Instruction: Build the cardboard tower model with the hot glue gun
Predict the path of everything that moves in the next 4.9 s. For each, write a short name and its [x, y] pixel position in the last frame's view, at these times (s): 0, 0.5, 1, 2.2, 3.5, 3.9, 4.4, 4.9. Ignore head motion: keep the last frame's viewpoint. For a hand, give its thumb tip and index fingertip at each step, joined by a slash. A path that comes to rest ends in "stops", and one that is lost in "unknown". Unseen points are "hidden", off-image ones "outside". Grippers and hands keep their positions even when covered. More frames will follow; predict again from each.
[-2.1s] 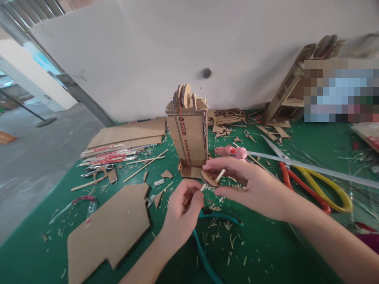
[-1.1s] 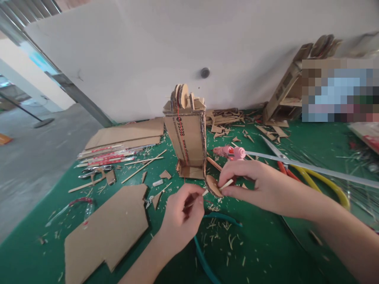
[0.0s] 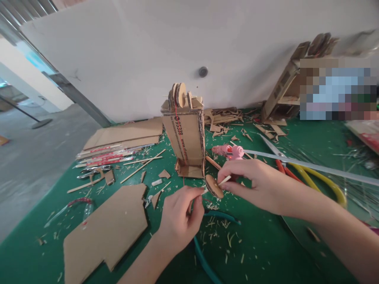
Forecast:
right hand: [223, 183]/[222, 190] [223, 183]/[222, 192] [223, 184]/[223, 193] [224, 182]/[218, 187] [223, 181]/[223, 191] [222, 180]/[223, 192] [225, 184]/[217, 170] [233, 163]/[235, 172]

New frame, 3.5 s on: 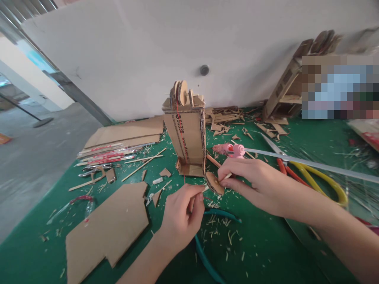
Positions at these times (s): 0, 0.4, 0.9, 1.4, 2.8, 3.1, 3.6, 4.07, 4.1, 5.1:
right hand: [225, 179]/[225, 189] [224, 178]/[224, 189] [226, 182]/[218, 168] [235, 160]/[237, 170] [223, 180]/[216, 172] [220, 179]/[215, 177] [221, 178]/[219, 186] [219, 177]/[220, 183] [219, 177]/[220, 183] [217, 180]/[220, 188]

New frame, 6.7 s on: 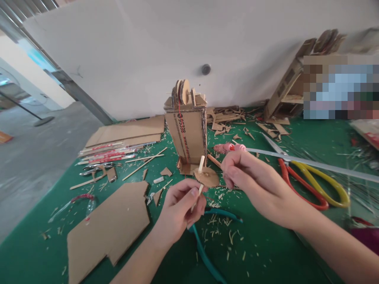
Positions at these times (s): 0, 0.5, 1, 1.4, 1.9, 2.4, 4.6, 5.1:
cardboard disc crank with wooden sticks: [207, 177] [209, 181] [194, 166] [187, 162] [185, 161] [190, 163] [247, 189] [249, 192]
left hand: [198, 188]/[206, 192] [200, 189]/[207, 196] [192, 178]/[198, 181] [188, 174]/[192, 175] [187, 174]/[189, 173] [190, 176]/[192, 175] unknown
right hand: [230, 166]/[233, 182] [229, 168]/[234, 173] [251, 147]/[252, 160] [284, 134]/[284, 159] [273, 169]/[277, 178] [243, 197]/[259, 214] [242, 201]/[235, 197] [245, 204]/[237, 200]

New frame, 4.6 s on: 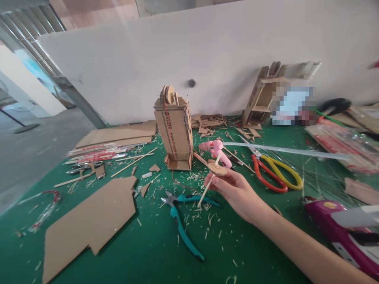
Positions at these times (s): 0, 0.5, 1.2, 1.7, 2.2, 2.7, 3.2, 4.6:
cardboard disc crank with wooden sticks: [217, 168] [217, 169] [212, 181] [212, 183] [211, 174] [215, 177] [214, 183] [206, 191]
right hand: [213, 177]/[208, 177] [214, 179]/[209, 177] [211, 190]/[205, 189] [207, 192]/[202, 194] [210, 182]/[208, 186] [210, 185]/[205, 178] [209, 192]/[214, 191] [207, 201]/[208, 203]

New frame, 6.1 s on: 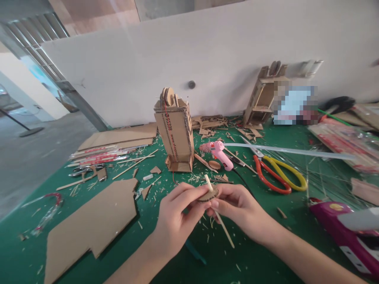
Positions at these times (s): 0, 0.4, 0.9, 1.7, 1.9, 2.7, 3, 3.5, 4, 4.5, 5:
cardboard disc crank with wooden sticks: [208, 194] [209, 192] [207, 192] [206, 196] [208, 197] [205, 194] [202, 188] [204, 191] [207, 191] [203, 196] [190, 182]
left hand: [204, 202]/[210, 188] [203, 203]/[211, 185] [194, 197]/[175, 161] [202, 206]/[203, 183] [202, 205]/[209, 188] [204, 196]/[210, 191] [202, 193]/[206, 196] [205, 195]/[207, 204] [207, 199]/[205, 208] [208, 200]/[198, 210] [193, 186]/[190, 191]
right hand: [208, 204]/[208, 208] [210, 200]/[210, 207] [211, 196]/[213, 208] [209, 203]/[213, 210] [208, 204]/[210, 211] [208, 198]/[211, 211] [207, 194]/[212, 201] [206, 194]/[209, 199] [206, 195]/[212, 197] [204, 195]/[210, 199] [218, 237]/[203, 191]

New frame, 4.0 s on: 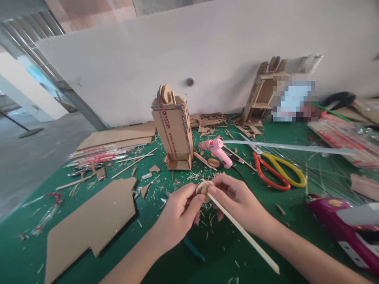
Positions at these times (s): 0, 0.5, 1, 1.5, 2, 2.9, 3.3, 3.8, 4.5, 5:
cardboard disc crank with wooden sticks: [205, 189] [201, 194] [189, 180] [187, 174] [184, 177] [184, 170] [185, 170] [183, 171] [180, 186] [186, 197]
left hand: [205, 196]/[203, 205] [206, 198]/[197, 208] [191, 184]/[188, 189] [190, 184]/[186, 180] [186, 181]/[183, 176] [181, 177]/[181, 176] [181, 177]/[178, 172] [177, 169]/[178, 167] [180, 183]/[184, 179] [183, 182]/[193, 192]
right hand: [204, 192]/[210, 194] [202, 192]/[208, 197] [215, 234]/[201, 189] [209, 200]/[199, 198] [207, 203]/[196, 200] [207, 190]/[201, 188] [209, 189]/[202, 187] [212, 182]/[204, 182] [210, 190]/[201, 193] [210, 190]/[204, 194]

